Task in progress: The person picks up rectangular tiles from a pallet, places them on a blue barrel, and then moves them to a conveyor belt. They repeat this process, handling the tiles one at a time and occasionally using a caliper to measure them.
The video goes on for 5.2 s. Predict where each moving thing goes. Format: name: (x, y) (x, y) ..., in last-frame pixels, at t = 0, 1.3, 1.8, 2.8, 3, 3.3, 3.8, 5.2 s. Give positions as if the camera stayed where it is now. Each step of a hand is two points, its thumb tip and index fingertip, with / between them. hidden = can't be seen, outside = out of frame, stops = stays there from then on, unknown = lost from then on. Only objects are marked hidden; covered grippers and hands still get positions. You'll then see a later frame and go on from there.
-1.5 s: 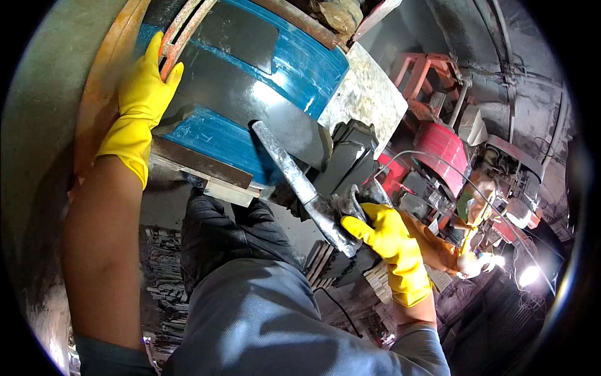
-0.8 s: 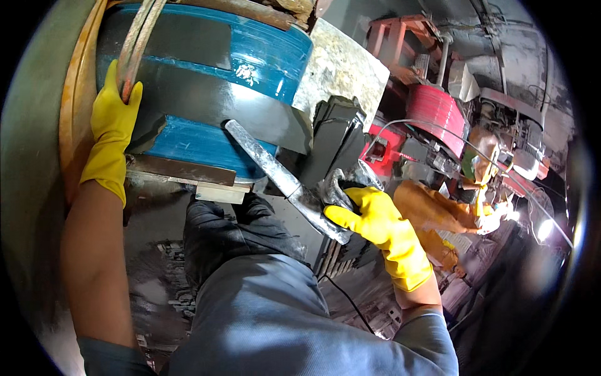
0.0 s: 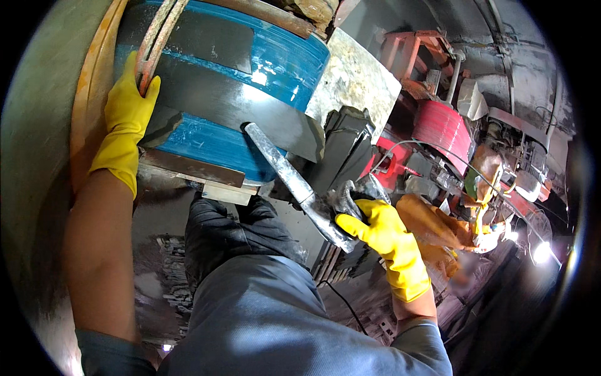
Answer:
handheld electric air blower: (324, 207) (325, 205) (325, 207) (314, 203) (315, 202) (318, 205) (314, 205) (313, 200)
rusty orange metal lever bar: (148, 58) (145, 62) (146, 65) (148, 54) (147, 57) (146, 60) (136, 69) (135, 73)
left hand: (154, 77)/(134, 52) (152, 83)/(129, 58) (151, 84)/(130, 59) (153, 79)/(132, 54) (153, 82)/(132, 56) (150, 83)/(128, 57) (142, 93)/(115, 64) (140, 96)/(113, 68)

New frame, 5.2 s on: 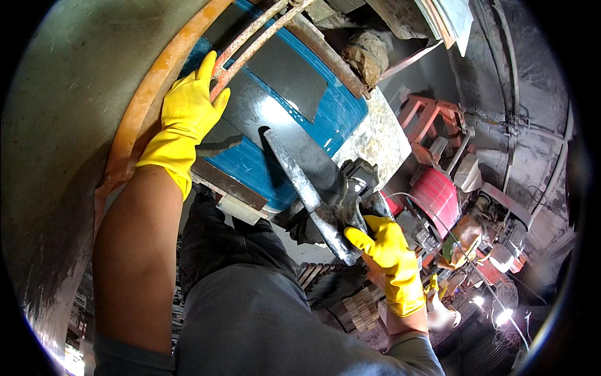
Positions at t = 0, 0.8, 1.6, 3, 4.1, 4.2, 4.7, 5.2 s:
handheld electric air blower: (333, 214) (330, 215) (329, 215) (355, 193) hidden hidden hidden hidden
long dark tile with wet spots: (277, 134) (277, 134) (277, 134) (277, 134) (277, 134) (277, 134) (270, 137) (279, 154)
rusty orange metal lever bar: (228, 68) (229, 66) (230, 65) (232, 68) (223, 66) (226, 64) (222, 59) (231, 49)
right hand: (349, 233)/(355, 226) (347, 235)/(351, 224) (345, 235)/(348, 225) (383, 212)/(376, 192) (365, 1)/outside (364, 83)/(361, 82) (337, 167)/(333, 183) (298, 222)/(282, 233)

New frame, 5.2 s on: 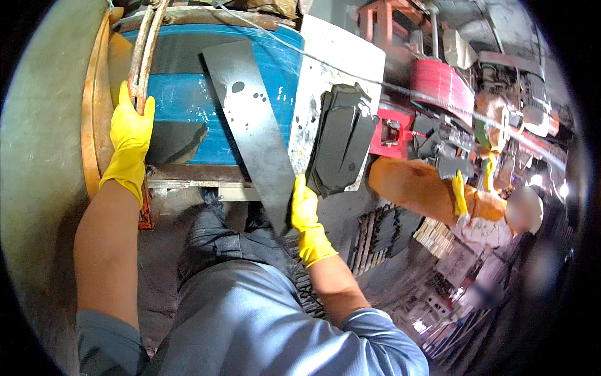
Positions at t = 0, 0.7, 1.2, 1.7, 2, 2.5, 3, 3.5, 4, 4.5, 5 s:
long dark tile with wet spots: (254, 127) (237, 138) (245, 146) (301, 155) (314, 161) (326, 153) (339, 156) (350, 153) (359, 149) (358, 146) (357, 157)
rusty orange metal lever bar: (140, 75) (136, 91) (139, 83) (138, 89) (142, 82) (145, 81) (139, 72) (136, 73) (131, 80) (127, 84) (207, 137)
left hand: (148, 97)/(124, 82) (150, 91)/(125, 76) (151, 92)/(128, 76) (146, 90)/(124, 73) (143, 90)/(125, 73) (136, 91)/(119, 74) (122, 93)/(108, 77) (113, 100)/(98, 87) (112, 107)/(97, 96) (110, 107)/(96, 95) (170, 118)/(144, 102)
right hand: (299, 177)/(291, 196) (264, 180)/(248, 182) (267, 193)/(251, 200) (310, 198)/(294, 201) (318, 202)/(302, 204) (325, 200)/(309, 203) (340, 198)/(327, 202) (356, 188)/(344, 194) (345, 161)/(365, 158) (344, 157)/(366, 147) (345, 154)/(364, 143)

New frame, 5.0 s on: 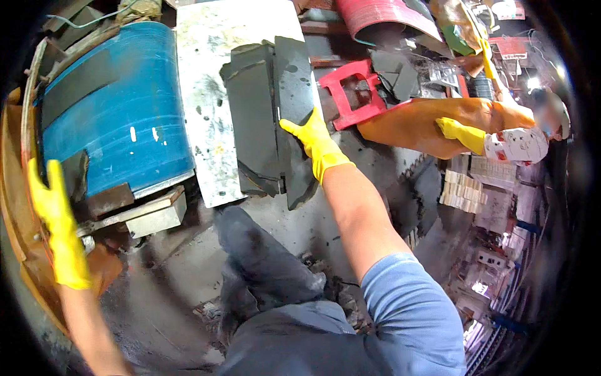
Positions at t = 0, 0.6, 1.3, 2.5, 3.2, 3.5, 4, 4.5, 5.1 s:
long dark tile with wet spots: (296, 118) (293, 119) (310, 106) (306, 104) (313, 94) stops
dark rectangular tile: (75, 86) (75, 86) (75, 86) (75, 86) (75, 86) (75, 86) (75, 86) (66, 97) (109, 95)
stack of dark tiles: (255, 120) (247, 122) (263, 126) (260, 121) (272, 102) stops
left hand: (53, 165)/(35, 160) (243, 123)/(220, 118) (278, 123)/(260, 113) (212, 104)/(209, 86) (226, 247)/(219, 240) (215, 269)/(210, 265) (89, 279)/(68, 276) (42, 168)/(33, 172) (41, 173)/(36, 173)
right hand: (278, 122)/(304, 100) (279, 120)/(290, 103) (310, 111)/(311, 92) (306, 111)/(309, 93) (252, 133)/(251, 107) (227, 183)/(232, 160) (168, 253)/(155, 231) (79, 128)/(66, 85) (149, 137)/(139, 83)

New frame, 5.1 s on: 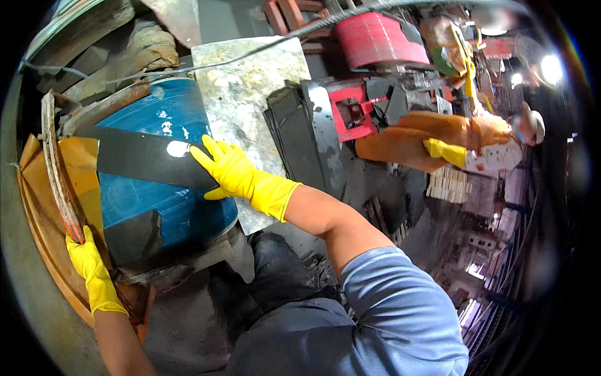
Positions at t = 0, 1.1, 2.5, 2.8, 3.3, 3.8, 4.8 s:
dark rectangular tile: (160, 158) (298, 151) stops
dark tile with jagged end: (131, 238) (131, 238) (131, 238) (138, 242) (151, 229) (186, 213) (112, 232)
rusty orange metal lever bar: (68, 211) (55, 208) (73, 216) (72, 218) (68, 220) (72, 218) (83, 247)
left hand: (83, 227)/(73, 226) (73, 226)/(68, 223) (88, 228)/(73, 226) (87, 228)/(72, 229) (84, 228)/(70, 227) (87, 225)/(72, 228) (166, 289)/(145, 244)
right hand: (207, 193)/(191, 147) (294, 210)/(320, 185) (151, 246)/(127, 214) (153, 268)/(122, 240) (167, 245)/(143, 222) (233, 219)/(199, 187) (265, 302)/(219, 238)

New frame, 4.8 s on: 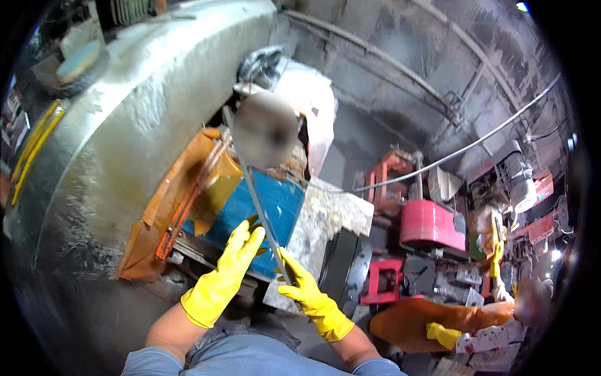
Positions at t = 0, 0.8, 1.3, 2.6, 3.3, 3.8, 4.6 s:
dark tile with jagged end: (257, 202) (141, 215) (127, 254) (142, 299) (170, 286) stops
metal caliper: hidden (34, 155) (34, 155) (72, 170) (217, 266) (196, 268) (198, 267)
left hand: (258, 232)/(257, 221) (129, 208)/(149, 231) (120, 256)/(137, 270) (138, 296)/(152, 317) (171, 306)/(178, 309) (175, 304)/(182, 309) (166, 287)/(182, 311)
right hand: (275, 289)/(282, 249) (208, 305)/(200, 272) (98, 212)/(75, 182) (95, 203)/(79, 185) (219, 280)/(220, 266) (208, 279)/(205, 258) (204, 277)/(205, 259)

